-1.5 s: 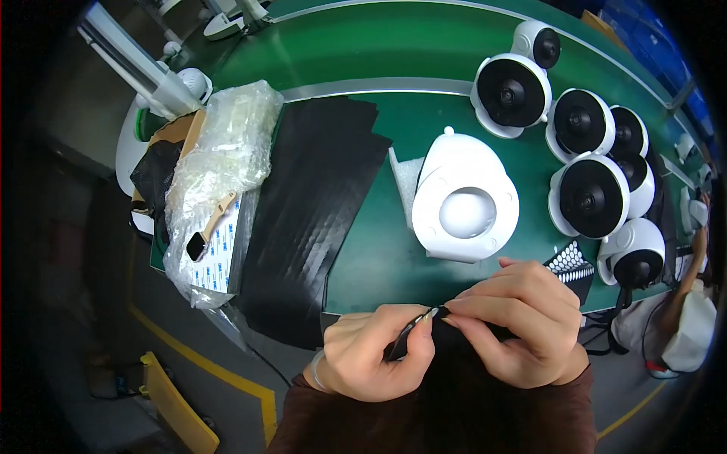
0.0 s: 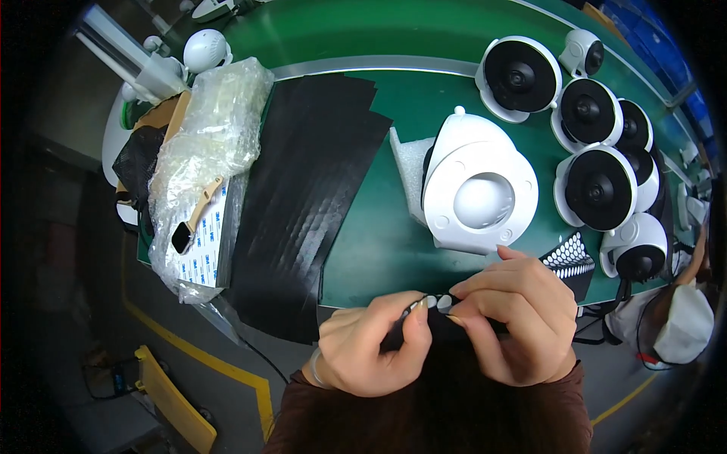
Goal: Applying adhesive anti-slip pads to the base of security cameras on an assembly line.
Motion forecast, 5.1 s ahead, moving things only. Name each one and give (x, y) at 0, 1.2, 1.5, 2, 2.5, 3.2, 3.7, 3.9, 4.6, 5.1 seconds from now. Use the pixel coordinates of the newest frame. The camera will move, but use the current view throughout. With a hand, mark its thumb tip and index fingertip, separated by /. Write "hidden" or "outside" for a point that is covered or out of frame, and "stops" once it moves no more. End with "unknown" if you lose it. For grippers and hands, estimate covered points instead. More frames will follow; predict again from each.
black sheet of adhesive pads: (483, 316) (476, 288) (474, 297) (484, 308) (493, 304) (492, 296) (489, 288) (489, 286) (485, 286) (480, 297)
left hand: (419, 302)/(416, 293) (438, 293)/(436, 289) (419, 296)/(425, 289) (430, 298)/(429, 293) (430, 301)/(433, 293) (423, 293)/(427, 286) (437, 298)/(443, 288) (440, 298)/(445, 285) (438, 298)/(442, 285) (422, 290)/(429, 284)
right hand: (464, 307)/(470, 296) (464, 234)/(471, 229) (492, 224)/(498, 203) (471, 308)/(474, 293) (473, 313)/(476, 295) (480, 316)/(484, 320) (519, 247)/(525, 240) (519, 246)/(526, 240) (514, 247)/(525, 243) (481, 306)/(490, 287)

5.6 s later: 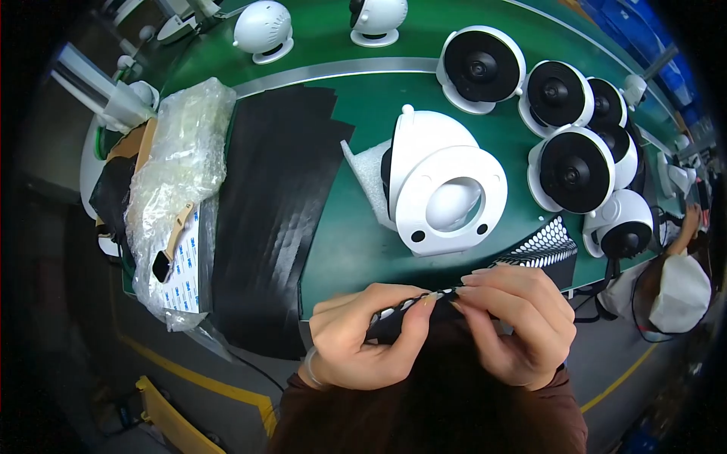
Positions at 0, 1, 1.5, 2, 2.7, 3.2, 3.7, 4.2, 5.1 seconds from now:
black sheet of adhesive pads: (471, 297) (478, 296) (484, 271) (480, 270) (474, 289) (476, 295) (475, 299) (463, 284) (467, 272)
left hand: (426, 296)/(418, 291) (435, 299)/(425, 294) (428, 281)/(426, 273) (431, 281)/(424, 271) (425, 307)/(423, 292) (435, 298)/(431, 291) (436, 300)/(434, 295) (422, 281)/(424, 269) (434, 276)/(430, 265)
right hand: (465, 304)/(470, 289) (472, 306)/(477, 293) (508, 193)/(513, 185) (507, 190)/(511, 188) (472, 300)/(483, 282) (471, 305)/(472, 288) (476, 305)/(479, 289) (485, 297)/(496, 289) (463, 193)/(461, 186)

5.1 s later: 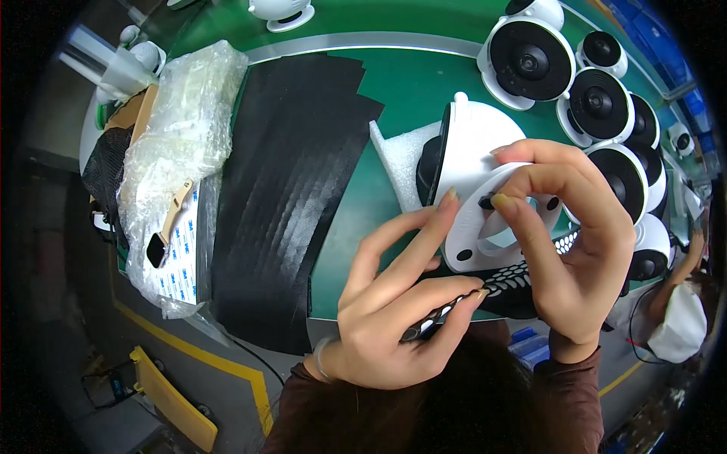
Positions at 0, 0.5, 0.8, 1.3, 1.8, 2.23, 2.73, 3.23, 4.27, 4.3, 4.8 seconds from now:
white dome camera with black face: (483, 179) (482, 179) (480, 181) (489, 177) outside outside outside (634, 37) stops
white dome camera with black face: (281, 10) (281, 10) (281, 10) (281, 10) (281, 10) (281, 10) (281, 10) outside (479, 192) (480, 195) (487, 185)
black sheet of adhesive pads: (503, 291) (505, 289) (502, 291) (518, 288) (494, 278) (468, 282) (469, 284) (483, 276) (536, 290) (535, 291) (509, 290)
left hand: (466, 290)/(466, 279) (459, 295)/(469, 275) (461, 293)/(460, 283) (458, 286)/(454, 278) (429, 274)/(429, 265) (447, 287)/(449, 275) (448, 289)/(448, 276) (436, 276)/(437, 265) (455, 272)/(457, 264) (457, 272)/(459, 264) (446, 264)/(449, 256)
right hand: (516, 207)/(516, 198) (520, 203)/(517, 193) (515, 205)/(514, 198) (502, 193)/(485, 177) outside (331, 32)/(333, 29) outside outside (450, 107)/(431, 106) (451, 108)/(433, 104) (491, 188)/(488, 110)

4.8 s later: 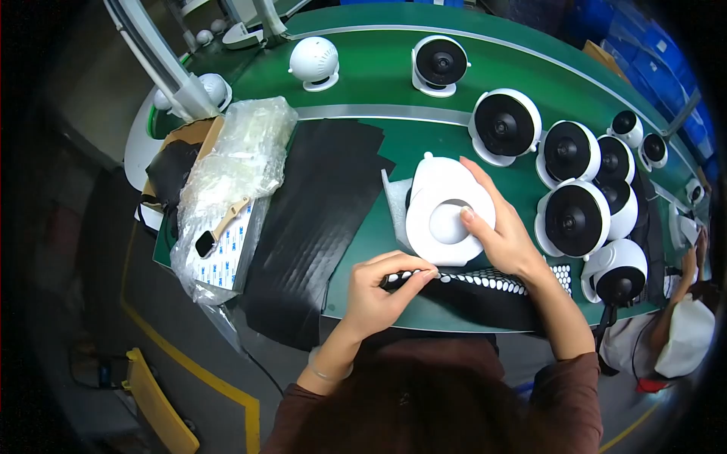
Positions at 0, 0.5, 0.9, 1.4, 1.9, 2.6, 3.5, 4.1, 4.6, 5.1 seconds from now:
white dome camera with black face: (214, 90) (214, 90) (214, 90) (214, 90) (214, 90) (214, 90) (214, 90) (214, 90) (214, 90) (337, 66)
black sheet of adhesive pads: (477, 295) (495, 309) (465, 305) (444, 289) (439, 346) (488, 293) (469, 303) (455, 301) (454, 307) (477, 301)
left hand: (427, 273)/(430, 267) (405, 291)/(410, 285) (406, 291)/(409, 285) outside (377, 363)/(379, 314) outside outside (404, 302)/(401, 296) (421, 303)/(409, 292) (426, 309)/(419, 297)
right hand: (455, 215)/(461, 165) (490, 442)/(465, 444) (460, 324)/(467, 283) (437, 290)/(441, 246) (446, 335)/(447, 323) (463, 280)/(465, 276) (460, 290)/(460, 286) (480, 237)/(485, 219) (319, 57)/(371, 40) (390, 73)/(373, 64)

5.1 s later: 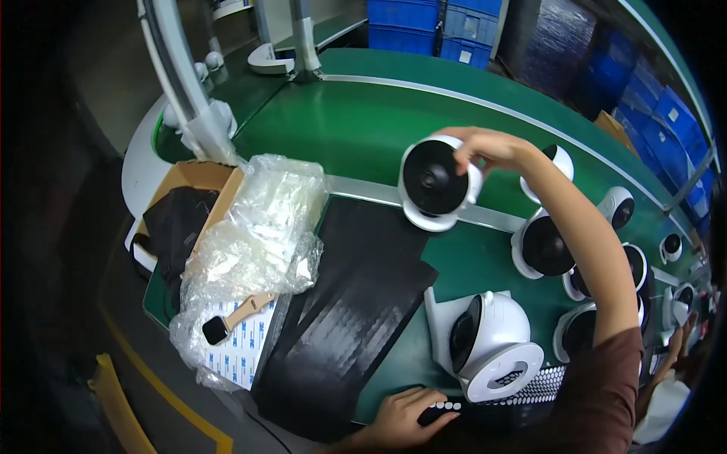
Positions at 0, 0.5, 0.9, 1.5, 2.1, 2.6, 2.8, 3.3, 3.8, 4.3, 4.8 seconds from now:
white dome camera with black face: (438, 180) (266, 164) (240, 187) (254, 185) stops
black sheet of adhesive pads: (500, 409) (499, 413) (476, 408) (506, 410) (494, 441) (495, 412) (495, 419) (489, 427) (484, 427) (481, 427) (486, 418)
left hand: (451, 413)/(446, 402) (461, 412)/(448, 401) (463, 410)/(451, 396) (448, 413)/(450, 408) (431, 435)/(434, 433) (453, 414)/(451, 407) (455, 411)/(459, 402) (458, 424)/(463, 419) (458, 425)/(461, 419) (459, 421)/(460, 416) (462, 419)/(469, 414)
right hand: (460, 170)/(432, 144) (285, 97)/(295, 100) (214, 185)/(255, 130) (532, 368)/(542, 338) (512, 440)/(522, 430) (493, 412)/(500, 397) (494, 416)/(500, 409) (484, 423)/(491, 419) (483, 422)/(489, 419) (486, 419)/(491, 416) (497, 393)/(499, 389)

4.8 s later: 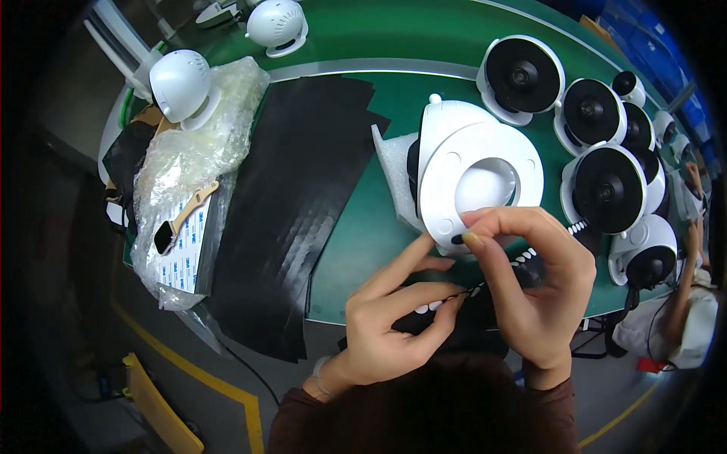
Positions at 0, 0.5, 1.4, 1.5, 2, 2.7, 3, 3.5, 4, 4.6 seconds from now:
black sheet of adhesive pads: (483, 299) (479, 294) (476, 301) (475, 303) (494, 313) (489, 311) (483, 308) (488, 300) (488, 299) (476, 322)
small round black pad: (458, 239) (456, 231) (438, 222) stops
small round black pad: hidden hidden hidden hidden hidden (467, 302) (467, 296) (515, 233) (516, 229) (517, 220)
left hand: (448, 303)/(455, 291) (451, 299)/(455, 286) (444, 303)/(444, 292) (431, 309)/(435, 299) (432, 310)/(435, 303) (439, 302)/(445, 306) (440, 297)/(446, 301) (442, 304)/(446, 289) (447, 301)/(451, 288) (423, 319)/(435, 316)
right hand: (484, 242)/(485, 235) (480, 229)/(481, 222) (490, 210)/(516, 166) (530, 234)/(531, 212) (479, 313)/(477, 298) (485, 311)/(491, 294) (479, 306)/(487, 295) (529, 235)/(531, 226) (529, 232)/(533, 227) (483, 316)/(490, 294)

